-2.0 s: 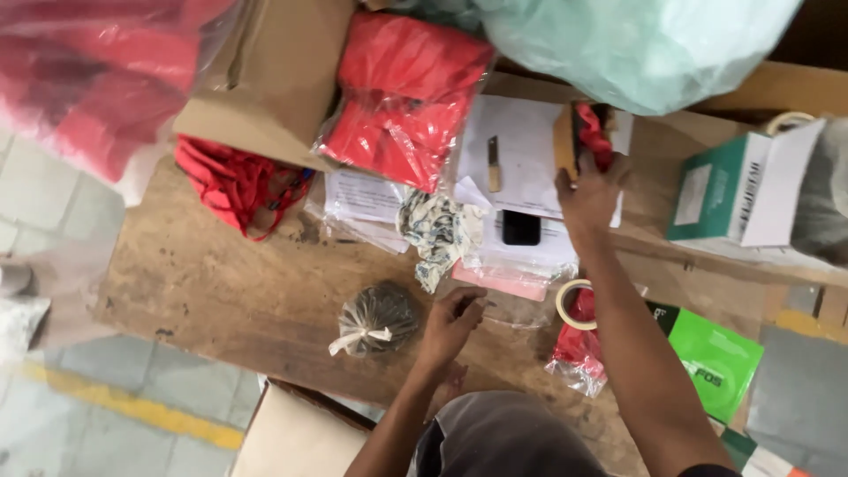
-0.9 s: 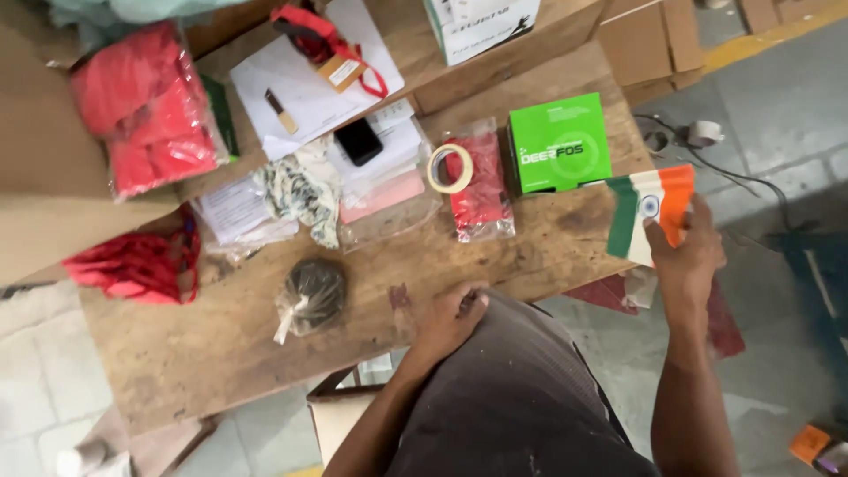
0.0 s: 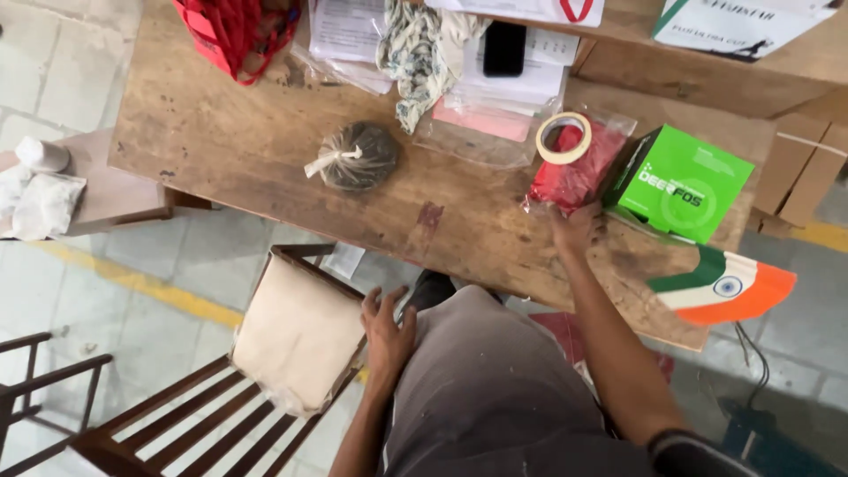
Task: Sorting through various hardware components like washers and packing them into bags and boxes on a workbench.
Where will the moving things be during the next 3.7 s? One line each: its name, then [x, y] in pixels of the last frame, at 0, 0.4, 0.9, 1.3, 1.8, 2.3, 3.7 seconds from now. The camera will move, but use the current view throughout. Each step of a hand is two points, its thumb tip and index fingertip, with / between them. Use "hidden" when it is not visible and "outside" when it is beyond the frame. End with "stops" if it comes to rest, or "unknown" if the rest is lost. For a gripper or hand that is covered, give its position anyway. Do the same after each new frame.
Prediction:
small red item in clear plastic packet: [580, 164] [577, 195] [531, 220] [341, 117] outside outside outside
knotted clear bag of washers: [358, 156] [358, 156] [358, 156] [358, 156] [358, 156] [345, 186] [310, 164]
left hand: [412, 310]/[402, 289] [403, 283]/[394, 267] [422, 248]/[425, 225] [318, 145]/[313, 107] [296, 156]/[307, 143] [319, 191]/[308, 170] [296, 171]/[289, 159]
right hand: [549, 206]/[589, 197] [554, 230]/[573, 219] [527, 277]/[541, 251] [387, 162]/[398, 143] outside [371, 56]/[383, 54] [457, 270]/[467, 258]

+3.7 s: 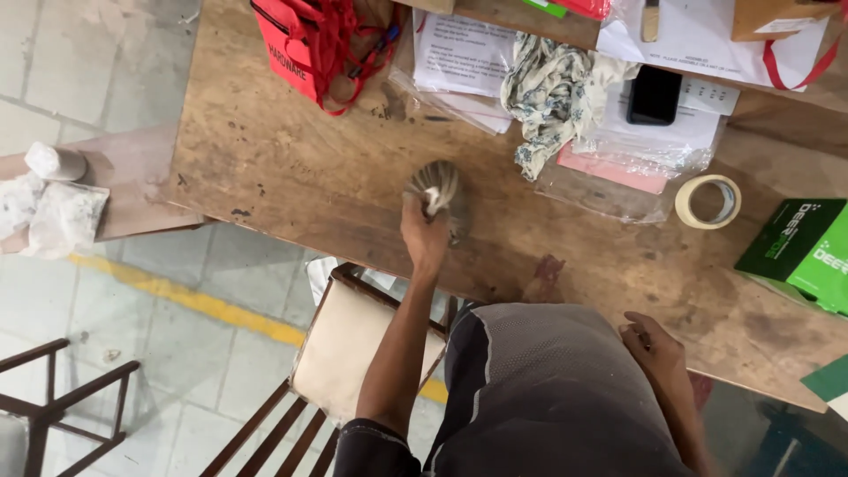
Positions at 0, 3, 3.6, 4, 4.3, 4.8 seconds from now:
left hand: [439, 209]/[430, 195] outside [668, 379]/[691, 334] [647, 367]/[647, 323] [627, 354]/[632, 322] [649, 364]/[649, 332]
right hand: [624, 328]/[629, 311] [673, 333]/[671, 309] [644, 333]/[647, 310] [646, 327]/[646, 303] [650, 338]/[638, 312] [636, 334]/[626, 311]

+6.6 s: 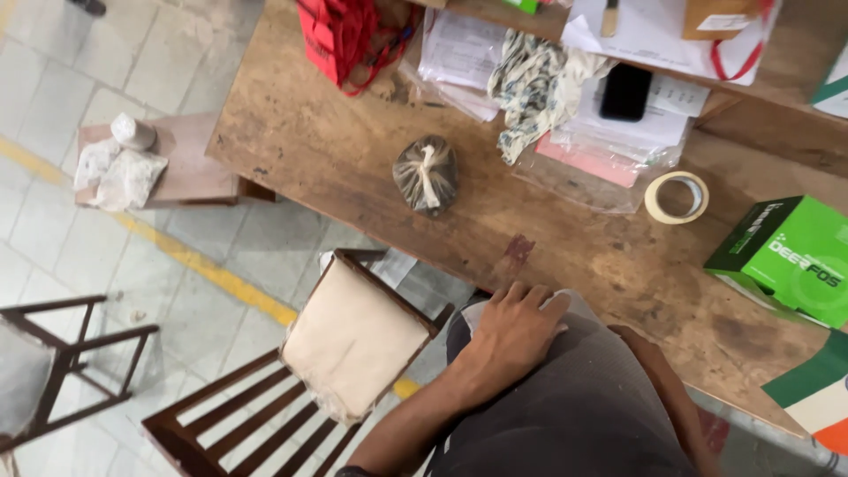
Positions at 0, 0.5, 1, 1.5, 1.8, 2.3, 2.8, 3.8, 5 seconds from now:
small red item in clear plastic packet: outside outside outside outside outside outside outside outside [440, 74]
large red items in clear plastic packet: outside outside outside outside outside outside outside outside [470, 88]
patterned white cloth rag: [537, 90] [537, 90] [537, 90] [537, 90] [537, 90] [514, 148] [542, 344] [571, 177] [590, 211]
left hand: [563, 330]/[562, 304] [557, 337]/[559, 307] [553, 341]/[555, 311] [538, 320]/[540, 297] [461, 282]/[467, 252] [398, 269]/[399, 247] [493, 314]/[533, 260] outside [411, 145]/[439, 139]
right hand: [608, 350]/[605, 332] [609, 338]/[603, 316] [606, 339]/[603, 319] [615, 332]/[617, 312] [547, 206]/[580, 153] [510, 186]/[498, 156] [565, 362]/[561, 345] [551, 152]/[589, 112] outside

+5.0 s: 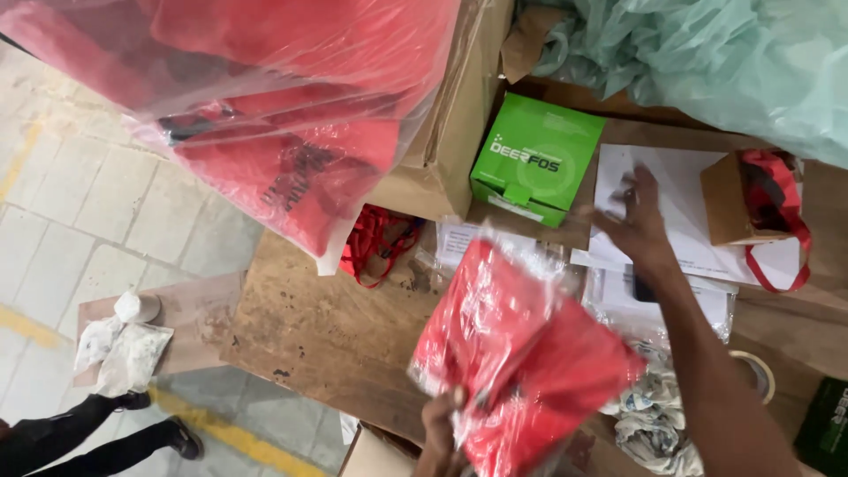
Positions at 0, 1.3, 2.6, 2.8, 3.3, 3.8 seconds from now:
small red item in clear plastic packet: [484, 318] [417, 357] [508, 194] hidden hidden hidden
large red items in clear plastic packet: [530, 364] [437, 444] [521, 329] [521, 329] hidden hidden
green Deerfos box of washers: [535, 159] [633, 233] [582, 408] [573, 405] [578, 390] [588, 370]
left hand: [459, 390]/[483, 359] [406, 433]/[435, 387] [536, 397]/[529, 361] [526, 429]/[513, 390] [516, 434]/[512, 404] [517, 420]/[514, 394]
right hand: [588, 221]/[631, 164] [614, 351]/[639, 251] outside/[599, 435] outside/[584, 428] [549, 476]/[571, 432] outside/[515, 466]

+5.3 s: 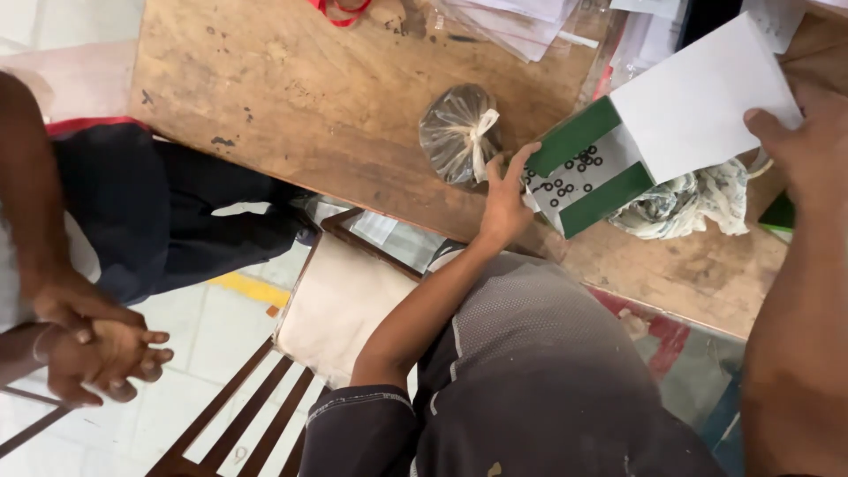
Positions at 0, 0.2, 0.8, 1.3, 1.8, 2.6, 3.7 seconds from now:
left hand: [530, 203]/[534, 146] [526, 203]/[533, 145] [530, 139]/[523, 143] [527, 163]/[537, 133] [537, 177]/[547, 141] [526, 199]/[543, 141] [576, 203]/[592, 185]
right hand: [744, 122]/[770, 88] [732, 128]/[784, 86] [637, 213]/[611, 202] [615, 203]/[604, 181] [665, 169]/[730, 151] [638, 182]/[683, 146] [719, 165]/[722, 157]

